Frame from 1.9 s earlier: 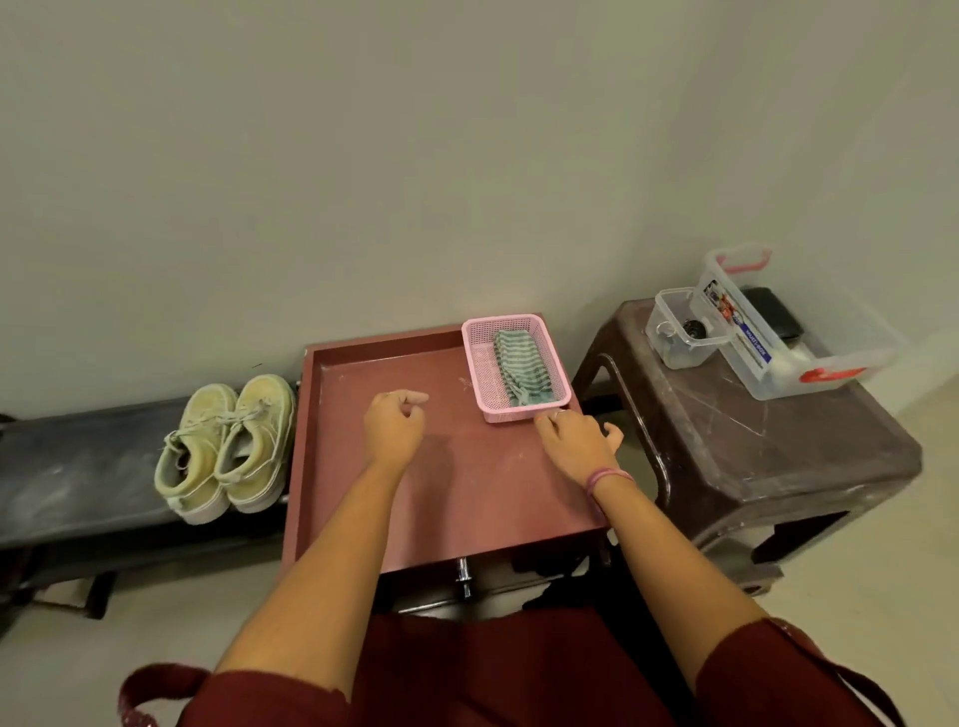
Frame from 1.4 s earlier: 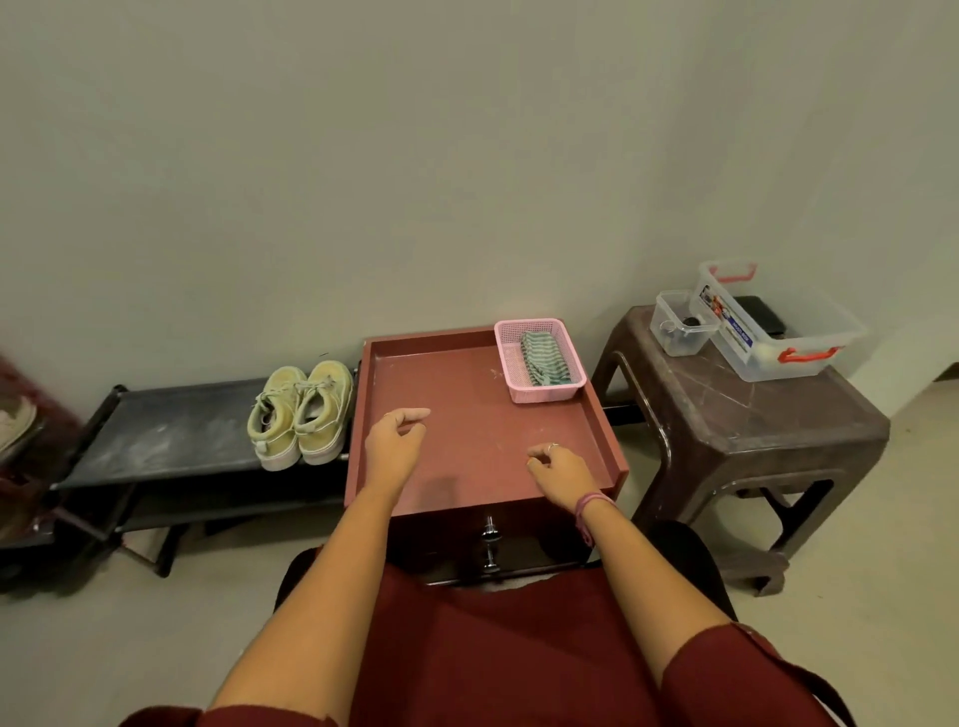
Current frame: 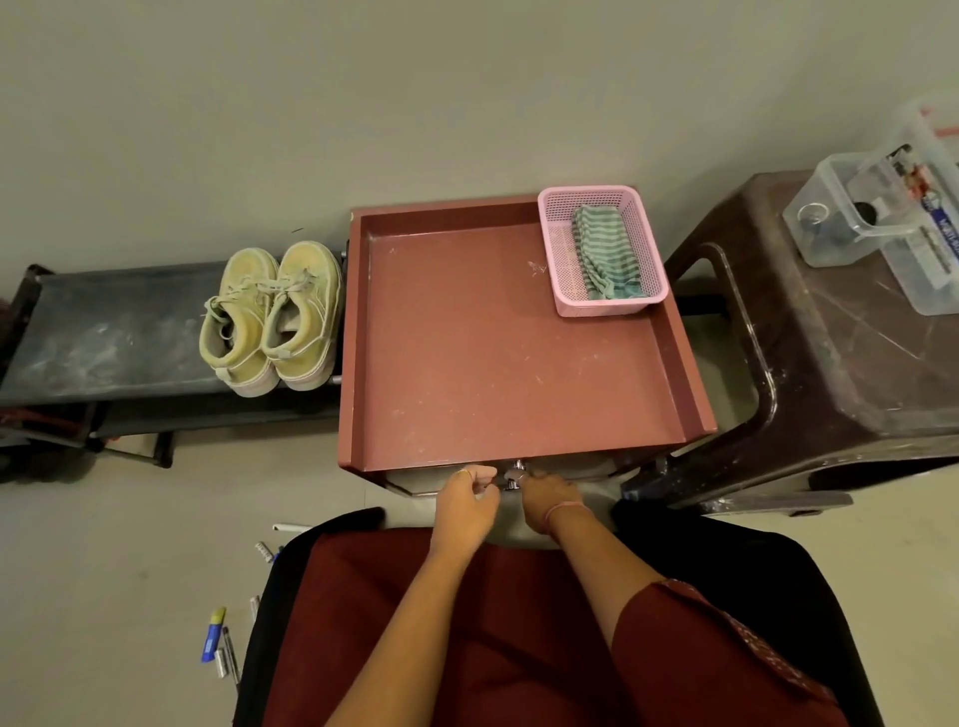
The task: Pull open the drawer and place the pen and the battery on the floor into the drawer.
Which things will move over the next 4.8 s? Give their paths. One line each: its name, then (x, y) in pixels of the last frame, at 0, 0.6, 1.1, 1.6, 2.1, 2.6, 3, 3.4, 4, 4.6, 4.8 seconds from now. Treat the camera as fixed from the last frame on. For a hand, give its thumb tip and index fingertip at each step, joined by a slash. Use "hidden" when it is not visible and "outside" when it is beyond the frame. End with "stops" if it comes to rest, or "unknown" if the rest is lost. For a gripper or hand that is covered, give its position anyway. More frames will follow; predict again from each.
red-brown drawer: (512, 469) (525, 501) (530, 518) (535, 527) (535, 538) (531, 538) (526, 544) (526, 544) (526, 544) hidden hidden
left hand: (489, 490)/(491, 475) (490, 523)/(487, 518) (495, 556)/(490, 565) (488, 582)/(488, 579) (495, 601)/(489, 609) (499, 588)/(482, 587) (326, 469)/(339, 482) (104, 585)/(105, 629) (237, 685)/(243, 675) (358, 646)/(355, 631) (364, 652)/(357, 634)
right hand: (538, 500)/(508, 472) (551, 579)/(519, 550) (556, 561)/(568, 603) (569, 577)/(574, 600) (568, 601)/(579, 637) (562, 594)/(580, 618) (497, 539)/(514, 563) (259, 495)/(247, 506) (216, 572)/(210, 575) (261, 547)/(254, 550) (255, 548)/(253, 551)

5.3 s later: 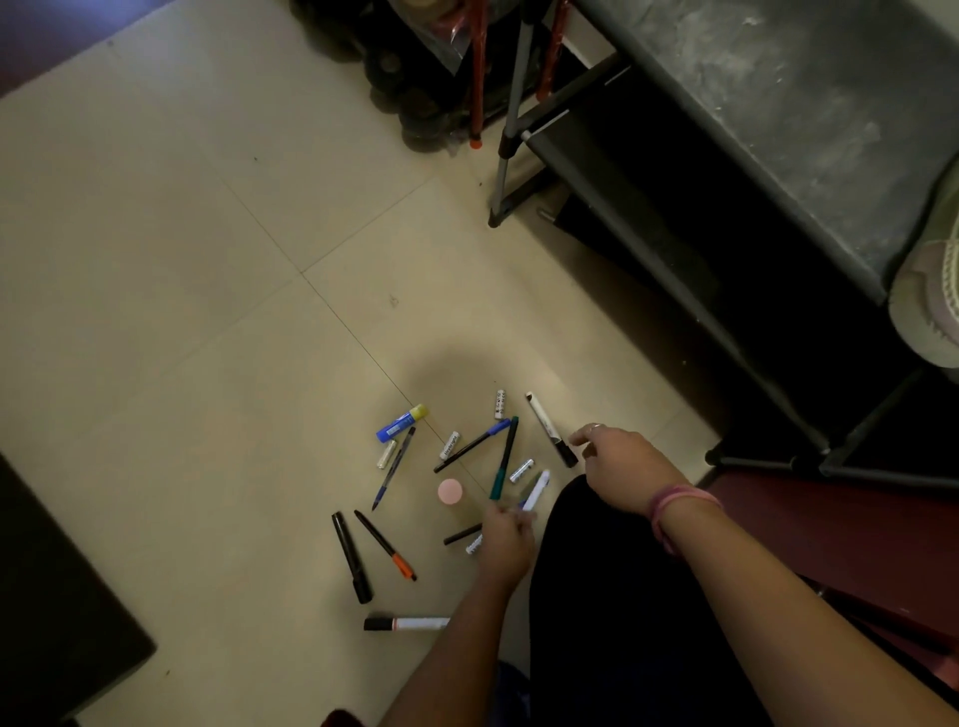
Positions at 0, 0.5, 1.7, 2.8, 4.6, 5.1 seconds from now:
white marker with green cap: (529, 502) (563, 445) (548, 430) (573, 479) (634, 372) (625, 363)
white marker with black cap and red band: (408, 624) (408, 624) (406, 577) (570, 452) (644, 370) (635, 363)
black marker: (352, 558) (352, 558) (352, 558) (357, 550) (615, 380) (606, 373)
left hand: (524, 519)/(533, 518) (500, 527)/(510, 505) (416, 573)/(409, 562) (386, 586)/(377, 584) unknown
right hand: (599, 458)/(565, 435) (542, 453)/(516, 427) (541, 467)/(502, 455) (529, 416)/(529, 441) (604, 333)/(601, 349) (601, 327)/(593, 351)

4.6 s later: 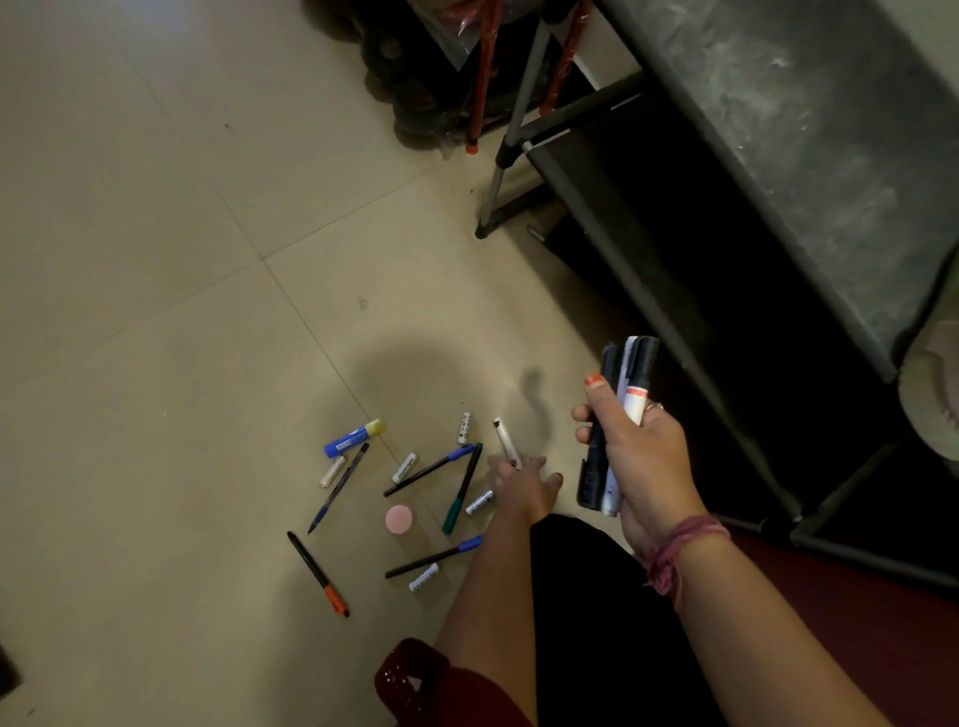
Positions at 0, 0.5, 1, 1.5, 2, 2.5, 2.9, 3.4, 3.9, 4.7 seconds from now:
white marker with green cap: (619, 420) (612, 407) (614, 409) (726, 470) hidden hidden outside outside outside outside
white marker with black cap and red band: (631, 420) (624, 409) (626, 423) (765, 494) hidden hidden hidden outside outside outside
black marker: (598, 427) (593, 416) (599, 422) (718, 464) hidden hidden hidden outside outside outside
slim white marker with black cap: (511, 453) (517, 448) (523, 442) (569, 460) outside hidden outside outside outside outside
right hand: (592, 375)/(587, 391) (590, 368)/(579, 393) (588, 376)/(584, 390) (740, 450)/(705, 417) unknown

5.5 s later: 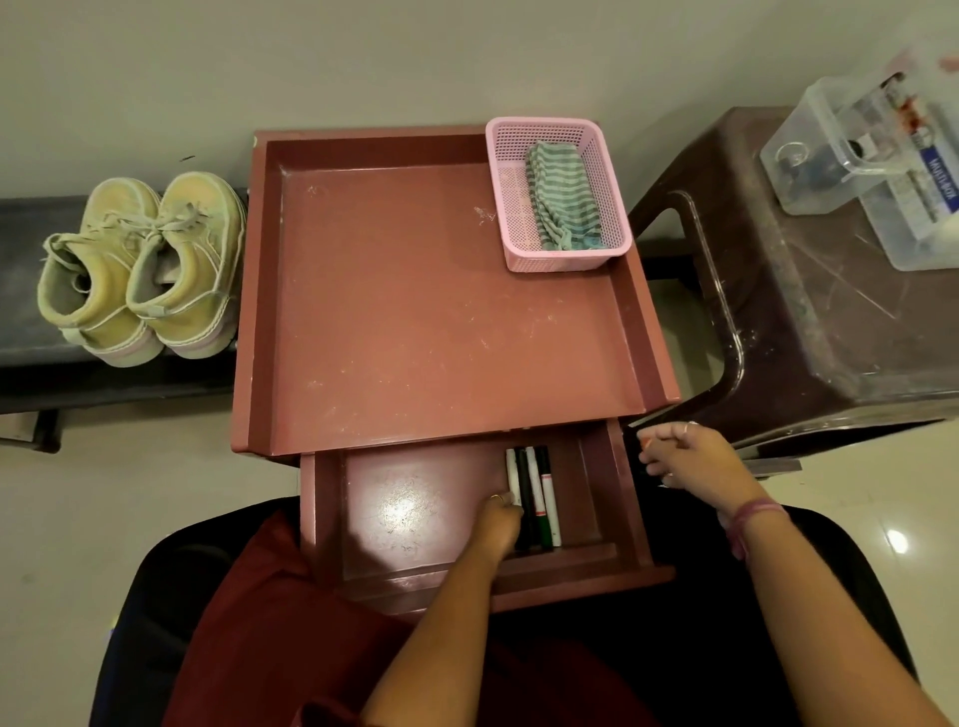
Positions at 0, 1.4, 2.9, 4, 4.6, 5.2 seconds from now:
white marker with green cap: (538, 498) (575, 492) hidden hidden hidden hidden
white marker with black cap and red band: (548, 496) (588, 492) hidden hidden hidden hidden
black marker: (526, 499) (562, 494) hidden hidden hidden hidden
slim white marker with black cap: (515, 496) (551, 492) hidden hidden hidden hidden
left hand: (513, 514)/(512, 501) (534, 512)/(535, 501) outside (202, 715)/(215, 707) (195, 707)/(211, 711) (187, 716)/(219, 725)
right hand: (649, 443)/(636, 439) (632, 446)/(622, 445) outside (102, 685)/(88, 690) (84, 712)/(73, 713) (95, 711)/(89, 712)

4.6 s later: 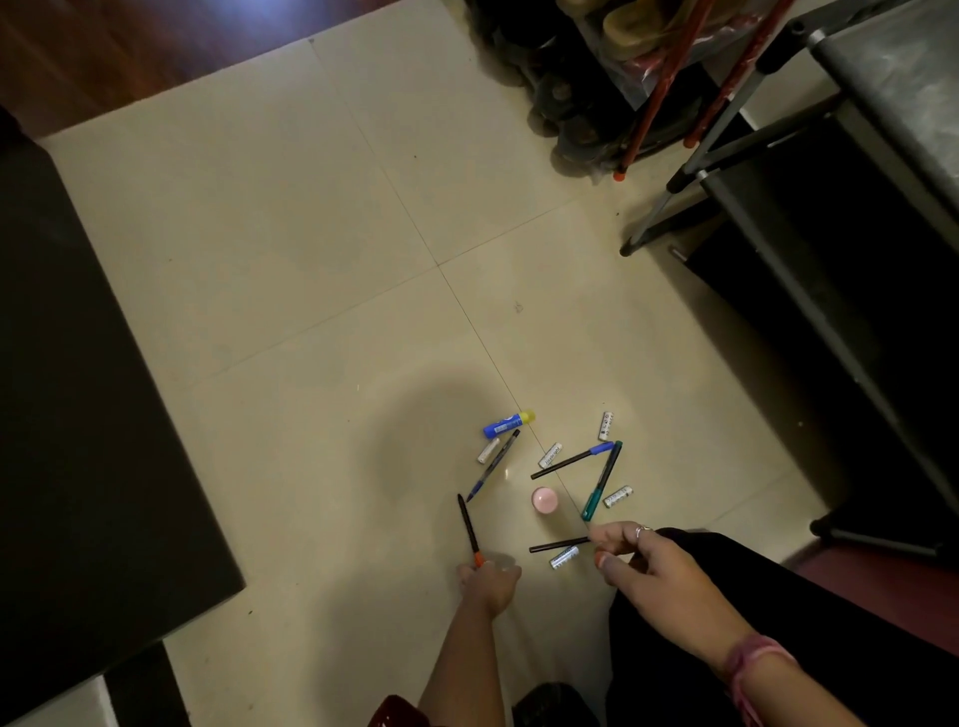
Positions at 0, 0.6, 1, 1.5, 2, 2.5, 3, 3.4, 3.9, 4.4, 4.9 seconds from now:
black pen with orange cap: (470, 534) (454, 558) (437, 571) (638, 514) (666, 533) (666, 538) (688, 503) (715, 443) (716, 417) (715, 410) (712, 406)
black pen with blue cap: (569, 543) (569, 543) (569, 543) (569, 543) (569, 543) (581, 529) (687, 469) (700, 448) (705, 432) (703, 425) (703, 422)
black pen with blue cap: (572, 460) (572, 460) (572, 460) (572, 460) (572, 460) (572, 460) (572, 460) (572, 460) (572, 460) (582, 479) (558, 450)
black pen with green cap: (602, 481) (602, 481) (602, 481) (602, 481) (602, 481) (602, 481) (602, 481) (602, 481) (606, 470) (604, 474) (568, 437)
left hand: (509, 559)/(493, 562) (499, 556)/(483, 575) (474, 595)/(471, 586) (614, 568)/(631, 555) (539, 578)/(537, 551) (559, 557)/(556, 561) (595, 527)/(598, 522) (584, 493)/(579, 464) (588, 483)/(577, 450) (580, 470)/(572, 461) (562, 470)/(561, 457)
right hand: (594, 557)/(583, 540) (587, 558)/(576, 546) (593, 542)/(580, 527) (608, 516)/(593, 525) (639, 525)/(629, 532) (634, 519)/(630, 531) (664, 448)/(652, 470) (689, 449)/(686, 451) (679, 418)/(683, 424) (676, 408)/(675, 418) (675, 404)/(674, 417)

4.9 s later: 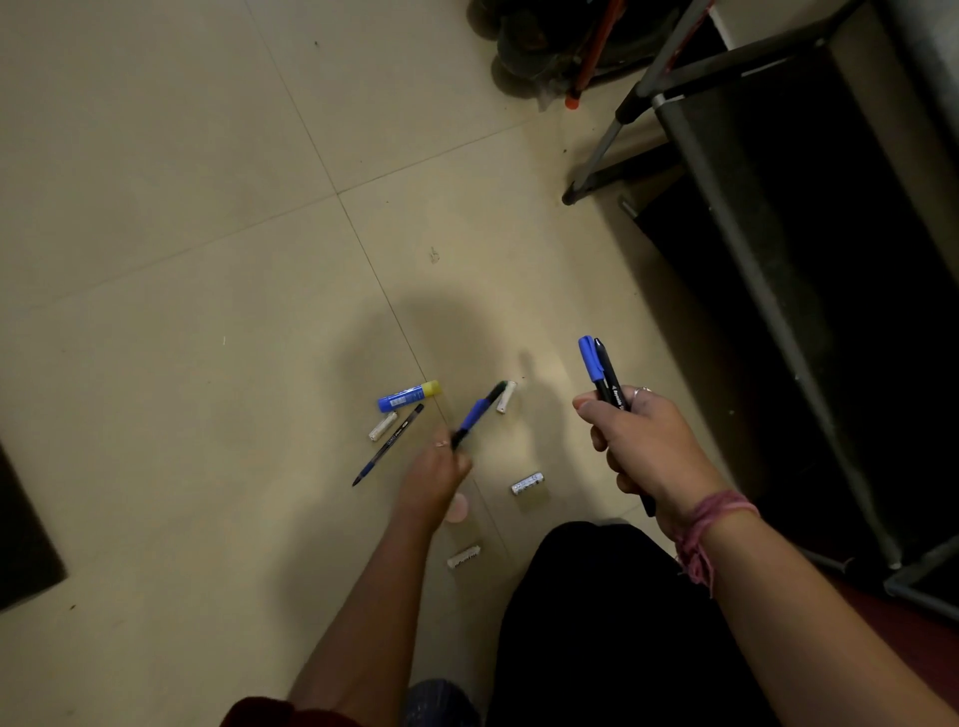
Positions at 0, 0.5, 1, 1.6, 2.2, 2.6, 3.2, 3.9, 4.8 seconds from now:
black pen with orange cap: (622, 408) (613, 410) (634, 422) outside hidden hidden outside outside outside
black pen with blue cap: (616, 420) (607, 422) (625, 416) outside hidden hidden hidden outside outside
black pen with blue cap: (460, 432) (377, 466) (436, 467) (904, 713) hidden hidden hidden outside outside
black pen with green cap: (477, 415) (389, 451) (451, 442) (906, 626) hidden hidden hidden outside outside
thin blue ballpoint pen: (388, 445) (393, 437) (449, 424) (913, 632) hidden hidden outside outside outside
left hand: (463, 455)/(464, 440) (373, 475)/(366, 471) (442, 479)/(433, 481) (869, 701)/outside unknown
right hand: (580, 399)/(580, 412) (573, 401)/(570, 411) (595, 399)/(581, 393) outside unknown

